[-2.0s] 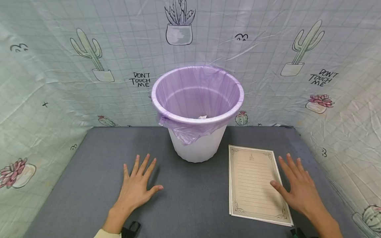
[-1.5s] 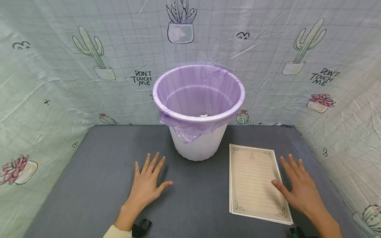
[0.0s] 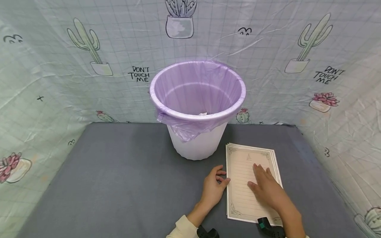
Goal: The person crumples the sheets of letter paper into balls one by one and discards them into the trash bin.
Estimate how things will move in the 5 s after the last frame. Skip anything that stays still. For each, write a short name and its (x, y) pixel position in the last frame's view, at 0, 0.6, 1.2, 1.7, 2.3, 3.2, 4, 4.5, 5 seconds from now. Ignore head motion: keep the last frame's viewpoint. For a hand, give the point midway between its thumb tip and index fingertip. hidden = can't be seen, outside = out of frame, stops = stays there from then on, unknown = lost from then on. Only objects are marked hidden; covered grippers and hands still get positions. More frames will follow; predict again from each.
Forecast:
cream lined sheet of letter paper: (251, 182) (248, 187) (241, 184) (234, 188) (219, 169) (205, 163) (210, 143) (202, 155) (209, 166)
left hand: (226, 173) (227, 175) (224, 173) (217, 174) (218, 180) (154, 151) (182, 160) (191, 164) (192, 167)
right hand: (251, 174) (247, 178) (258, 167) (227, 177) (221, 182) (256, 170) (234, 170) (207, 179) (228, 167)

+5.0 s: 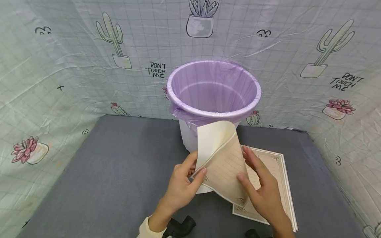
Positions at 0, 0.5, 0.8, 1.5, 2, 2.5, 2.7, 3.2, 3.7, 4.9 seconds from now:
cream lined sheet of letter paper: (223, 162) (227, 171) (225, 174) (226, 174) (234, 163) (236, 166) (234, 167) (219, 180) (219, 180) (213, 178)
left hand: (206, 162) (209, 159) (209, 158) (213, 162) (207, 158) (210, 164) (210, 163) (196, 150) (202, 154) (196, 157)
right hand: (241, 164) (244, 167) (238, 169) (238, 175) (248, 170) (254, 171) (251, 167) (240, 172) (241, 169) (238, 179)

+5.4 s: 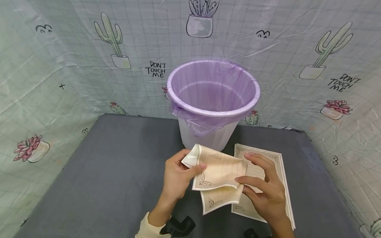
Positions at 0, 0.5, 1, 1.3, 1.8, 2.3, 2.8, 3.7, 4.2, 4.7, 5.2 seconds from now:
cream lined sheet of letter paper: (217, 176) (223, 176) (232, 175) (243, 176) (238, 178) (228, 176) (222, 175) (215, 169) (218, 168) (222, 174) (220, 174)
left hand: (203, 162) (215, 171) (230, 177) (240, 185) (235, 187) (223, 174) (221, 174) (221, 167) (213, 165) (218, 174) (215, 172)
right hand: (237, 185) (238, 178) (243, 169) (250, 169) (249, 170) (233, 172) (228, 173) (225, 173) (227, 167) (228, 173) (225, 176)

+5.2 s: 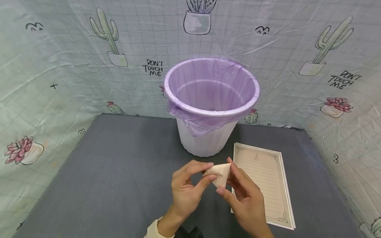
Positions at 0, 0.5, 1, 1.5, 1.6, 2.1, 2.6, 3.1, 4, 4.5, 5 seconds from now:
cream lined sheet of letter paper: (220, 175) (224, 171) (226, 177) (235, 183) (231, 181) (216, 178) (222, 178) (225, 175) (224, 182) (228, 184) (233, 186)
left hand: (214, 173) (216, 176) (219, 175) (230, 180) (230, 179) (211, 169) (218, 174) (222, 175) (227, 184) (230, 186) (226, 180)
right hand: (225, 177) (226, 175) (227, 176) (232, 171) (234, 169) (224, 193) (227, 188) (231, 173) (230, 176) (232, 173) (233, 179)

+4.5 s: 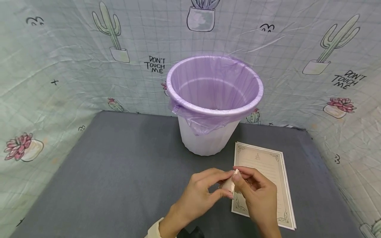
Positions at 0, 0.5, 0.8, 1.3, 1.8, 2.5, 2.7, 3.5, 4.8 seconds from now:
cream lined sheet of letter paper: (230, 183) (235, 185) (236, 190) (235, 186) (234, 183) (231, 192) (230, 183) (229, 182) (228, 175)
left hand: (233, 186) (228, 179) (229, 183) (229, 184) (228, 177) (227, 182) (226, 177) (231, 181) (225, 176)
right hand: (234, 172) (236, 179) (238, 190) (235, 185) (238, 180) (236, 188) (235, 182) (234, 188) (233, 179)

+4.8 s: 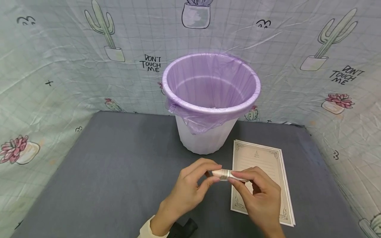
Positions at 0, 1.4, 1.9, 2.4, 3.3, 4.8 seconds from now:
cream lined sheet of letter paper: (226, 175) (226, 178) (228, 183) (226, 180) (230, 205) (215, 207)
left hand: (222, 176) (222, 177) (225, 184) (227, 186) (229, 217) (209, 225)
right hand: (230, 178) (232, 176) (229, 182) (228, 177) (225, 195) (213, 207)

